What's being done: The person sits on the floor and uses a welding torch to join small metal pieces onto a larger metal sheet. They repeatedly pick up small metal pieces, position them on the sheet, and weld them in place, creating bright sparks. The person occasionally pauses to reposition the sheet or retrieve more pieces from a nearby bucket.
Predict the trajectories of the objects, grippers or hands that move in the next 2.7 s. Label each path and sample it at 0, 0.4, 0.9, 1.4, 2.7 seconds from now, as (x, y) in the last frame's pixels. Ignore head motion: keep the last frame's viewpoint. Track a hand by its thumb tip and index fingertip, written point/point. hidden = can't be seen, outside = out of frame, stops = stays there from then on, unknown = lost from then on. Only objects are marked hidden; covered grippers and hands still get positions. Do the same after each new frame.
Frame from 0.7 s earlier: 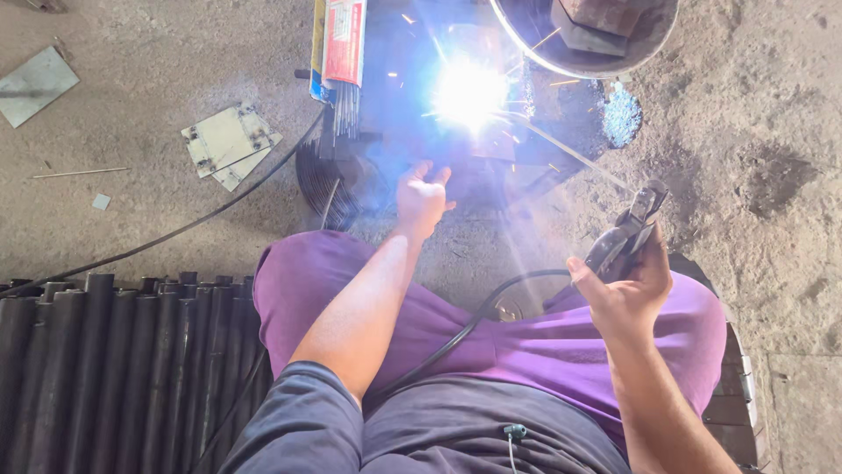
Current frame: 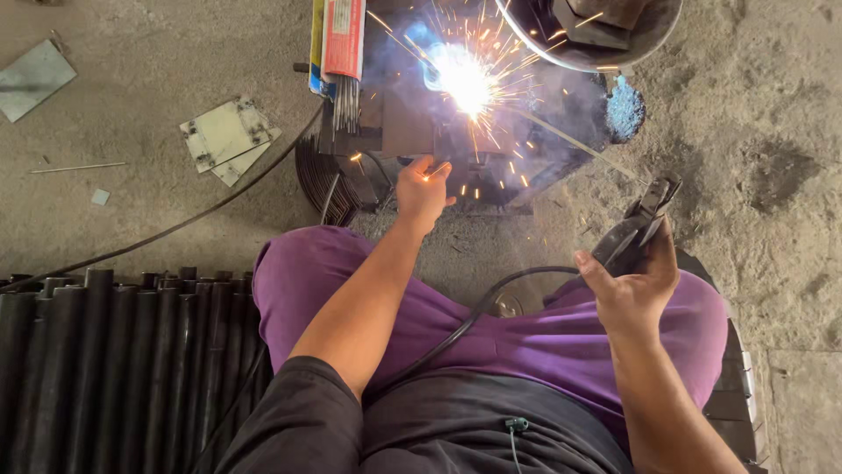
black welding electrode holder with rod: (635, 229) (638, 233) (638, 234) (634, 233) (655, 216)
right hand: (579, 249)/(625, 218) (579, 249)/(621, 227) (581, 254)/(630, 220) (578, 254)/(624, 222) (611, 242)/(655, 207)

